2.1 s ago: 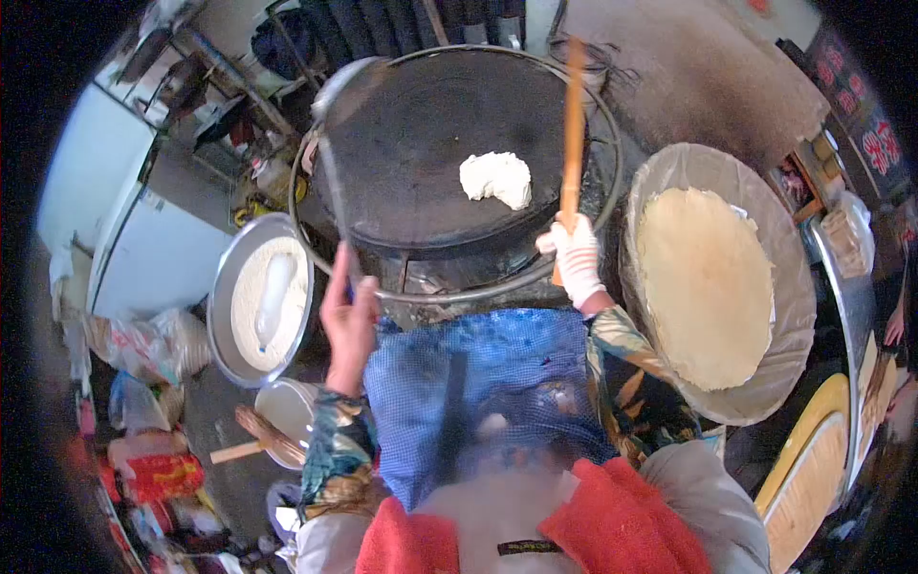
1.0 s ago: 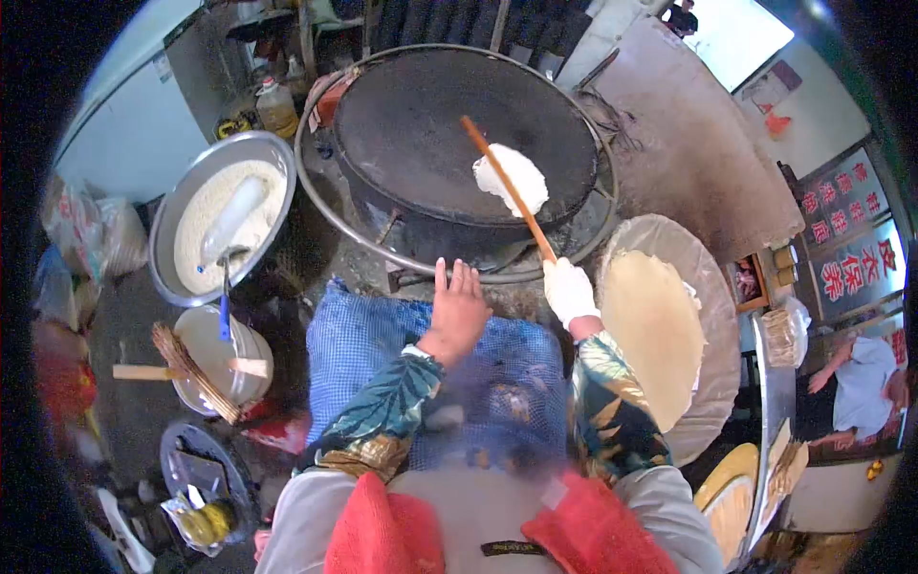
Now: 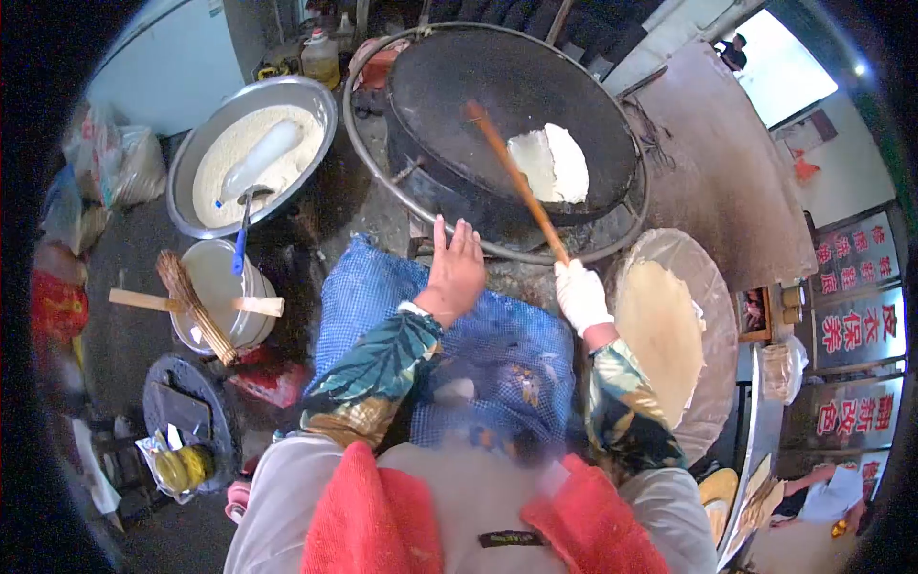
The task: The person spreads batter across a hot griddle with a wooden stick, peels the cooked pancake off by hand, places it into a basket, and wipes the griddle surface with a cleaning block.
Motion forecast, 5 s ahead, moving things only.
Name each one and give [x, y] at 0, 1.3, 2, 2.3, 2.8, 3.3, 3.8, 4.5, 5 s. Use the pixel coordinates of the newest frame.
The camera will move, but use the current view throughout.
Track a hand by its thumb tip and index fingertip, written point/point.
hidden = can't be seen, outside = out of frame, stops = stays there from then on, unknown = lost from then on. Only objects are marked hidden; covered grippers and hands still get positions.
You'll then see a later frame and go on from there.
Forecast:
long wooden spreading stick: [519, 182] [577, 171] [579, 169] [563, 162] [574, 169] [524, 170] [570, 159] [520, 171] [560, 159]
left hand: [471, 260]/[472, 231] [454, 260]/[459, 231] [413, 230]/[411, 201] [387, 205]/[385, 183] [432, 240]/[433, 212] [395, 211]/[397, 186] [454, 260]/[459, 228] [400, 223]/[402, 192] [438, 245]/[441, 216]
right hand: [560, 266]/[570, 275] [595, 244]/[601, 257] [598, 237]/[607, 247] [583, 235]/[593, 245] [594, 236]/[603, 245] [568, 248]/[582, 254] [587, 226]/[593, 237] [564, 251]/[576, 257] [582, 234]/[593, 242]

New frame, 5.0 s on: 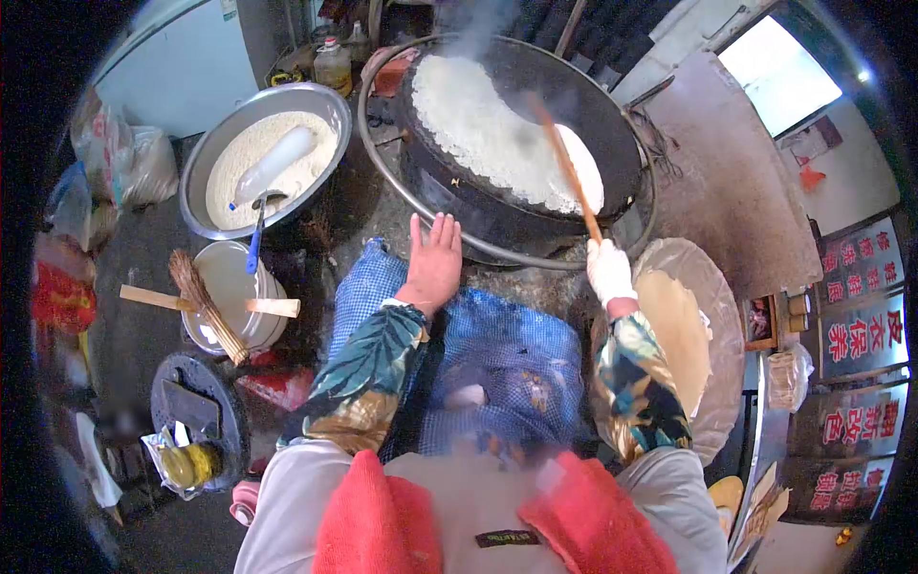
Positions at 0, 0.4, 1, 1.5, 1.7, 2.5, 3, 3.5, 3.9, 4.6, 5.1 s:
long wooden spreading stick: [569, 169] [560, 187] [563, 182] [590, 182] [566, 184] [584, 174] [589, 189] [537, 183] [580, 191] [589, 183] [548, 175]
left hand: [451, 251]/[454, 223] [421, 225]/[423, 202] [432, 224]/[435, 202] [440, 246]/[444, 218] [433, 237]/[434, 209] [420, 213]/[423, 188] [454, 251]/[457, 225] [419, 226]/[420, 202] [456, 252]/[462, 224] [425, 232]/[427, 207] [434, 232]/[439, 203]
right hand: [591, 242]/[601, 251] [590, 254]/[601, 265] [592, 247]/[602, 257] [602, 243]/[610, 253] [591, 261]/[599, 272] [600, 241]/[608, 250] [605, 253]/[614, 265] [577, 261]/[590, 273] [593, 253]/[603, 263] [602, 238]/[610, 248] [584, 245]/[594, 253]

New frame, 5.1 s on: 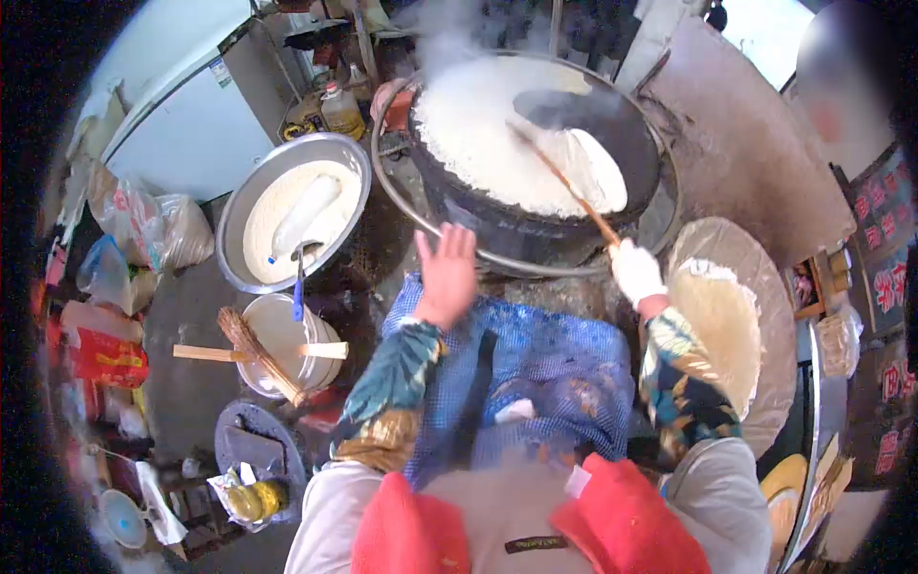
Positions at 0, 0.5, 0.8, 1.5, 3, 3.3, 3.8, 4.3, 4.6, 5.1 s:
long wooden spreading stick: [565, 184] [604, 174] [612, 182] [598, 186] [602, 191] [586, 178] [616, 182] [571, 186] [569, 187] [599, 176]
round black rotating griddle with metal ring: [534, 138] [531, 139] [545, 127] [537, 136] [525, 150] [528, 147] [529, 146] [532, 141] [529, 144] [521, 156]
left hand: [465, 260]/[465, 231] [469, 264]/[466, 239] [451, 253]/[447, 230] [455, 268]/[456, 237] [473, 277]/[474, 249] [459, 267]/[458, 243] [432, 260]/[435, 229] [469, 259]/[471, 231] [499, 286]/[496, 258] [462, 265]/[457, 243]
right hand: [613, 246]/[625, 253] [631, 233]/[641, 242] [636, 236]/[645, 245] [623, 242]/[633, 249] [629, 251]/[640, 258] [626, 250]/[638, 255] [645, 242]/[654, 253] [621, 253]/[634, 260] [618, 255]/[630, 262] [630, 240]/[640, 252]

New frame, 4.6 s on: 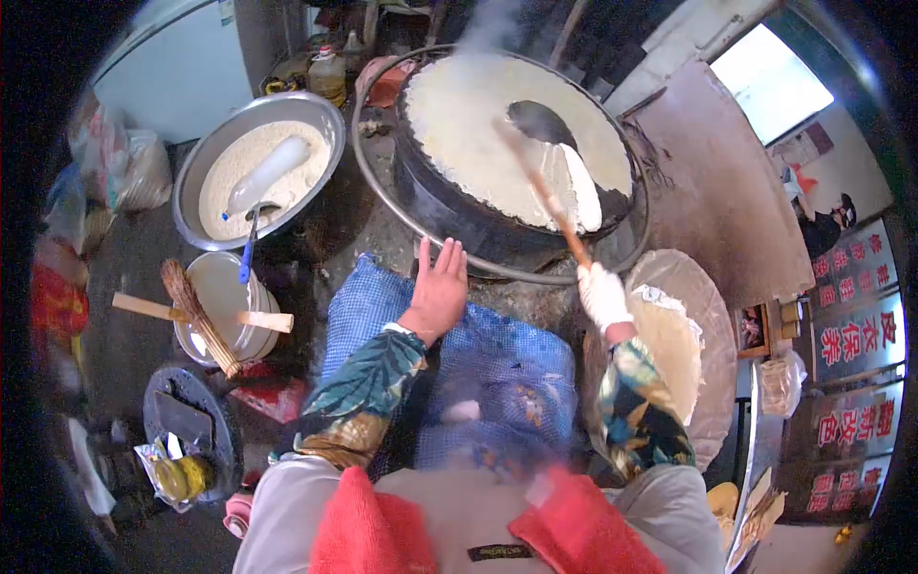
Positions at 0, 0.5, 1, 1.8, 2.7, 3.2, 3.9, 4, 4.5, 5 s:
long wooden spreading stick: [545, 194] [576, 189] [533, 193] [541, 223] [555, 187] [550, 184] [572, 180] [552, 177] [560, 166] [558, 178]
round black rotating griddle with metal ring: [518, 143] [510, 151] [510, 154] [523, 143] [521, 132] [516, 131] [556, 142] [551, 138] [525, 128] [511, 130]
left hand: [458, 279]/[460, 251] [424, 252]/[423, 229] [427, 249]/[429, 223] [392, 232]/[398, 204] [425, 251]/[430, 224] [419, 256]/[424, 224] [429, 274]/[433, 238] [418, 264]/[422, 229] [377, 225]/[386, 192] [465, 264]/[475, 236]
right hand: [581, 269]/[591, 278] [595, 256]/[601, 270] [573, 264]/[584, 276] [584, 313]/[593, 317] [588, 255]/[597, 261] [590, 256]/[599, 262] [590, 246]/[594, 253] [586, 247]/[589, 253] [590, 233]/[597, 242] [586, 246]/[595, 255]

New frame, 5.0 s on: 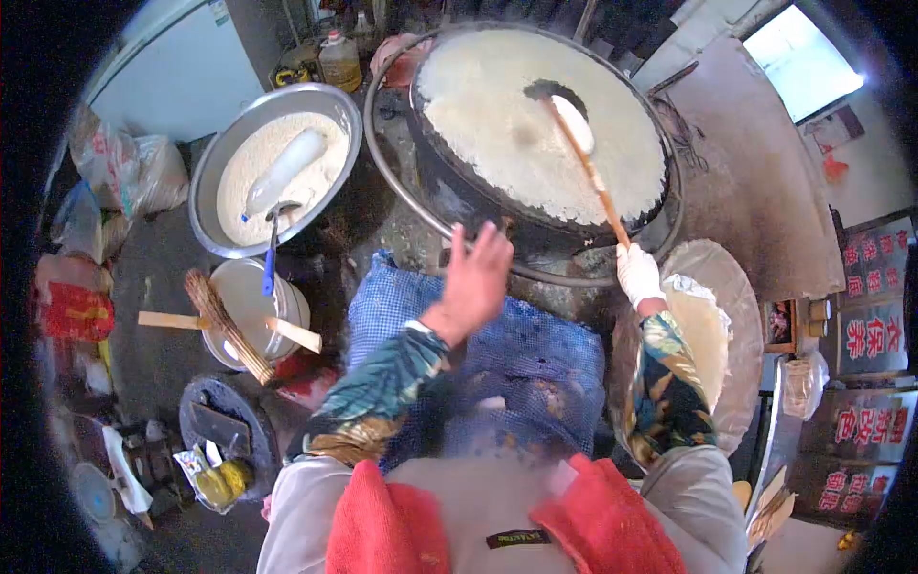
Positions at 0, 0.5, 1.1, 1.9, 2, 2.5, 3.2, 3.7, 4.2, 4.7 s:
long wooden spreading stick: [591, 172] [583, 168] [582, 163] [617, 171] [601, 179] [590, 157] [597, 182] [555, 168] [569, 226] [553, 215]
metal ladle with blue handle: [273, 247] [273, 247] [273, 247] [273, 247] [273, 247] [273, 247] [273, 247] [281, 227] [251, 257] [436, 129]
round black rotating griddle with metal ring: [541, 129] [538, 152] [546, 128] [552, 129] [547, 132] [541, 139] [556, 127] stops
left hand: [495, 275]/[505, 246] [457, 266]/[462, 236] [447, 246]/[451, 215] [425, 224]/[429, 202] [420, 214]/[418, 207] [384, 174]/[382, 173] [517, 301]/[523, 276] [318, 256]/[300, 226] [259, 296]/[249, 278] [439, 188]/[432, 153]
right hand: [619, 246]/[629, 254] [619, 240]/[628, 249] [622, 240]/[629, 246] [639, 244]/[645, 250] [640, 253]/[647, 258] [615, 230]/[613, 230] [604, 226]/[601, 217] [559, 219]/[557, 209] [553, 274]/[555, 262] [541, 265]/[541, 253]

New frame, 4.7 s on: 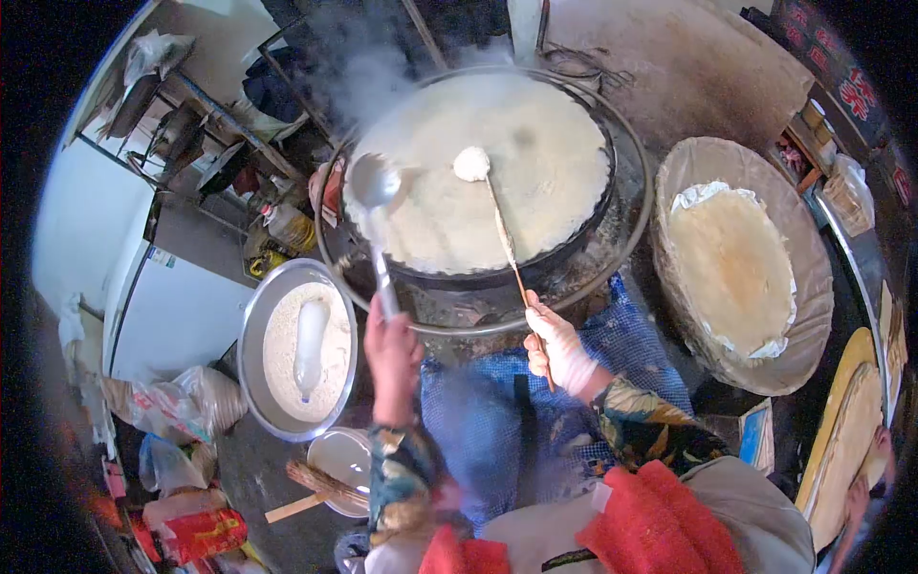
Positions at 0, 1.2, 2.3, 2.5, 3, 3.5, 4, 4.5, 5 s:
long wooden spreading stick: [512, 261] [474, 284] [575, 171] [547, 180] [450, 275] [489, 226] [580, 194] [505, 240] [437, 293]
metal ladle with blue handle: [380, 255] [313, 307] hidden hidden hidden hidden hidden hidden hidden
left hand: [404, 318]/[382, 291] [306, 360]/[311, 360] [354, 343]/[348, 332] [375, 321]/[362, 302] [496, 337]/[473, 320] [386, 332]/[366, 306] [536, 345]/[526, 330] [555, 430]/[552, 423] [576, 429]/[563, 420]
right hand: [530, 312]/[527, 297] [541, 321]/[525, 312] [592, 207]/[589, 193] [595, 225]/[588, 213] [519, 316]/[509, 310] [533, 304]/[519, 281] [592, 268]/[589, 246] [554, 312]/[550, 285] [513, 336]/[502, 318]

